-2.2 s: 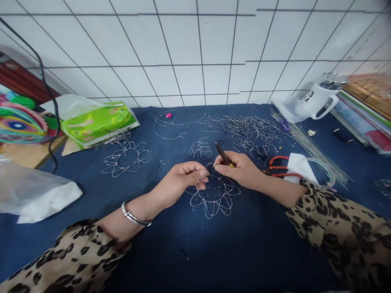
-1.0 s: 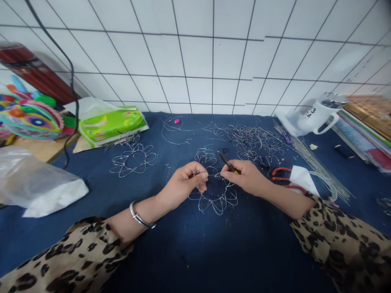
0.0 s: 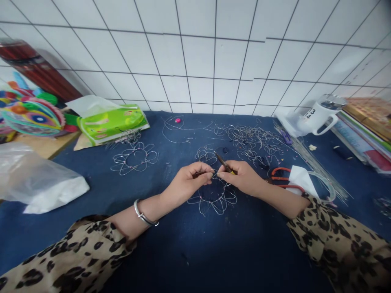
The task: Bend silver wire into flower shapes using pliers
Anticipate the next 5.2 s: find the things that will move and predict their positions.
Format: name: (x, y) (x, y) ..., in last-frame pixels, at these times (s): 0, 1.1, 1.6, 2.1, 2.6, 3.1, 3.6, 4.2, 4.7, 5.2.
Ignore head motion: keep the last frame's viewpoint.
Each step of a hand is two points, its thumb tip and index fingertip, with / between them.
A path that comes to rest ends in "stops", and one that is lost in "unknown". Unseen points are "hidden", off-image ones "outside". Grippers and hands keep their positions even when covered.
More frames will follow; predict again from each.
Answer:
yellow-handled pliers: (226, 166) (222, 170) (222, 174) (223, 172) (219, 176) stops
silver wire flower: (213, 192) (209, 195) (209, 195) (206, 193) (202, 189) stops
left hand: (212, 175)/(214, 173) (206, 169)/(205, 172) (210, 179)/(211, 178) (205, 167)/(205, 172) (201, 164)/(200, 169) (202, 165)/(201, 169) (204, 166)/(203, 170) (203, 170)/(204, 171) (204, 170)/(208, 169) (201, 167)/(202, 170)
right hand: (221, 175)/(222, 177) (220, 180)/(219, 181) (221, 183)/(221, 180) (220, 180)/(221, 175) (225, 181)/(231, 178) (225, 179)/(232, 178) (224, 181)/(230, 180) stops

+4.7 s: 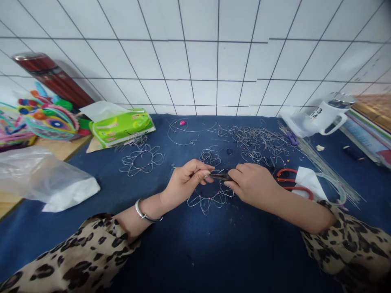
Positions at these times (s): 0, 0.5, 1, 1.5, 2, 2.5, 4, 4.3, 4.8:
left hand: (208, 172)/(212, 171) (205, 169)/(206, 172) (205, 173)/(208, 173) (206, 176)/(211, 175) (208, 181)/(211, 182) (209, 176)/(210, 173) (211, 178)/(215, 181) stops

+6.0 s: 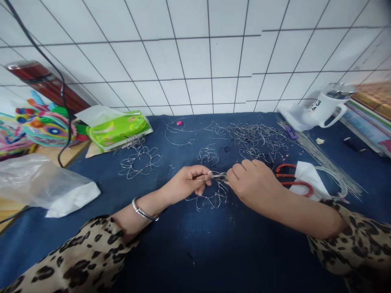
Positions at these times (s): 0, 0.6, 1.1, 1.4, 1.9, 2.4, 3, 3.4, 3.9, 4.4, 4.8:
yellow-handled pliers: (224, 177) (224, 177) (224, 178) (223, 172) (222, 167) (224, 168) (224, 172) (223, 172) (224, 178) (231, 172) (224, 184)
silver wire flower: (210, 190) (211, 190) (210, 190) (207, 187) (207, 185) (210, 191) (208, 190) (212, 198) (212, 201) (209, 195) (199, 209)
left hand: (210, 177)/(212, 181) (209, 177)/(211, 181) (210, 177)/(212, 181) (209, 172)/(210, 176) (209, 172)/(211, 171) (213, 177)/(215, 174) (211, 173)/(212, 177) (204, 169)/(216, 177) (211, 176)/(212, 179) (197, 179)/(198, 180) (197, 185)/(198, 187)
right hand: (237, 177)/(235, 179) (240, 178)/(236, 180) (240, 180)/(236, 182) (227, 178)/(234, 177) (222, 176)/(224, 174) (224, 178)/(224, 177) (222, 182)/(223, 178) (223, 183)/(224, 178) (223, 188)/(222, 180) (227, 175)/(227, 174) (224, 182)/(223, 182)

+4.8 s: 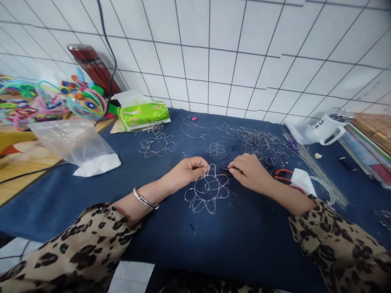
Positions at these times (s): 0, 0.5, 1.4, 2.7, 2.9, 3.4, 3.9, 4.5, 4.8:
yellow-handled pliers: (233, 170) (254, 172) stops
left hand: (209, 169)/(209, 172) (211, 174)/(211, 176) (211, 171)/(212, 175) (211, 170)/(210, 174) (211, 170)/(211, 174) (210, 173)/(209, 177) (210, 175)/(204, 181) (213, 176)/(206, 183) (214, 176)/(207, 184)
right hand: (231, 171)/(229, 172) (223, 172)/(224, 175) (221, 182)/(219, 182) (218, 176)/(217, 179) (217, 176)/(217, 178) (219, 175)/(220, 177) (220, 177)/(222, 179) stops

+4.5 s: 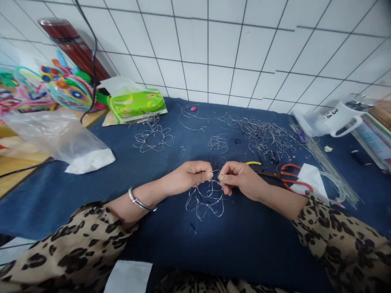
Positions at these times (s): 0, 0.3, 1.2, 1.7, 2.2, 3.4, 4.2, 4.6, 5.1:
silver wire flower: (206, 195) (207, 195) (208, 194) (207, 190) (210, 183) (214, 182) (206, 179) (208, 178) (206, 181)
left hand: (214, 174)/(207, 181) (216, 175)/(208, 182) (217, 173)/(213, 180) (214, 170)/(213, 176) (205, 162)/(210, 173) (206, 184)/(211, 183) (203, 170)/(203, 169) (197, 170)/(204, 167) (198, 170)/(209, 161)
right hand: (220, 178)/(224, 179) (220, 178)/(224, 180) (221, 176)/(224, 178) (222, 172)/(223, 175) (225, 165)/(226, 171) (227, 162)/(226, 168) (225, 176)/(225, 176) (230, 171)/(225, 167) (213, 187)/(210, 164)

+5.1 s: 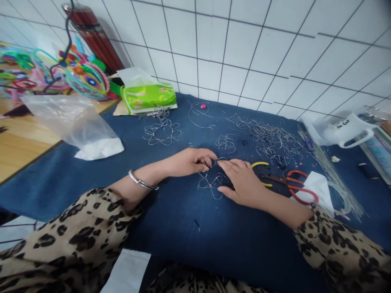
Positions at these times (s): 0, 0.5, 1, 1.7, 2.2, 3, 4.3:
silver wire flower: (214, 180) (217, 180) (219, 179) (220, 177) (217, 177) (216, 180) (211, 145)
left hand: (206, 168)/(218, 160) (216, 176)/(224, 174) (213, 186)/(221, 189) (212, 192)/(211, 195) (211, 160)/(209, 161) (211, 170)/(208, 167) (208, 133)/(209, 133)
right hand: (220, 186)/(218, 163) (218, 196)/(217, 165) (218, 198)/(217, 170) (233, 197)/(231, 191) (235, 177)/(236, 178) (235, 172)/(232, 163) (221, 153)/(225, 136)

